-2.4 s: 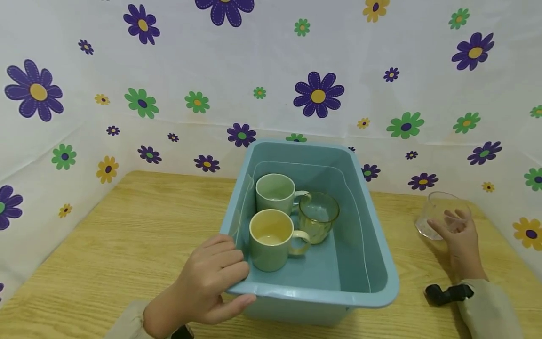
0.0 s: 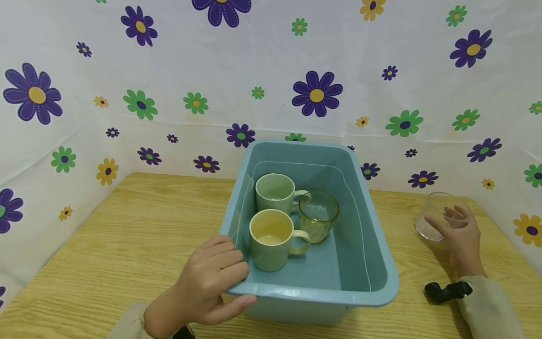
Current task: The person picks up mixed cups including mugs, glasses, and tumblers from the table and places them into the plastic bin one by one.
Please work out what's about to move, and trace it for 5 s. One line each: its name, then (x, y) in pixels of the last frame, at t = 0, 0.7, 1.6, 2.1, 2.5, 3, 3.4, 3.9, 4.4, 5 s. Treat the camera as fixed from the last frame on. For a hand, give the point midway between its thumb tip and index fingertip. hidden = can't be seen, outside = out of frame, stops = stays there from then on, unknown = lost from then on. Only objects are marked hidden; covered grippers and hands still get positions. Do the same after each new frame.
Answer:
clear faceted glass tumbler: (440, 217) (443, 211) (457, 184) (458, 167) (442, 159) (407, 151) (371, 167) (340, 187) (322, 198) (314, 238)
right hand: (422, 206) (426, 201) (437, 174) (435, 157) (416, 152) (388, 144) (351, 157) (319, 179) (306, 185) (293, 227)

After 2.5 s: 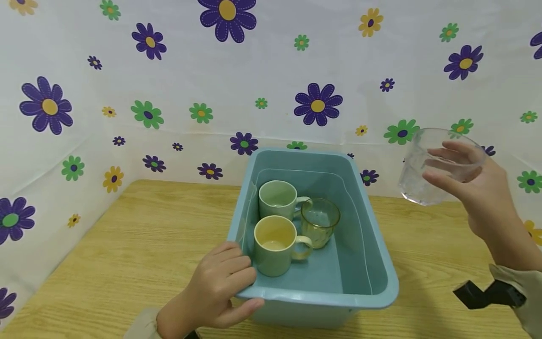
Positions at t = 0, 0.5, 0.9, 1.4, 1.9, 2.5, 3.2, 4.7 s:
clear faceted glass tumbler: (438, 167) (405, 159) (371, 174) (342, 193) (325, 204) (318, 242) (312, 256) hidden
right hand: (413, 160) (386, 152) (352, 164) (322, 185) (309, 192) (297, 232) (298, 252) unknown

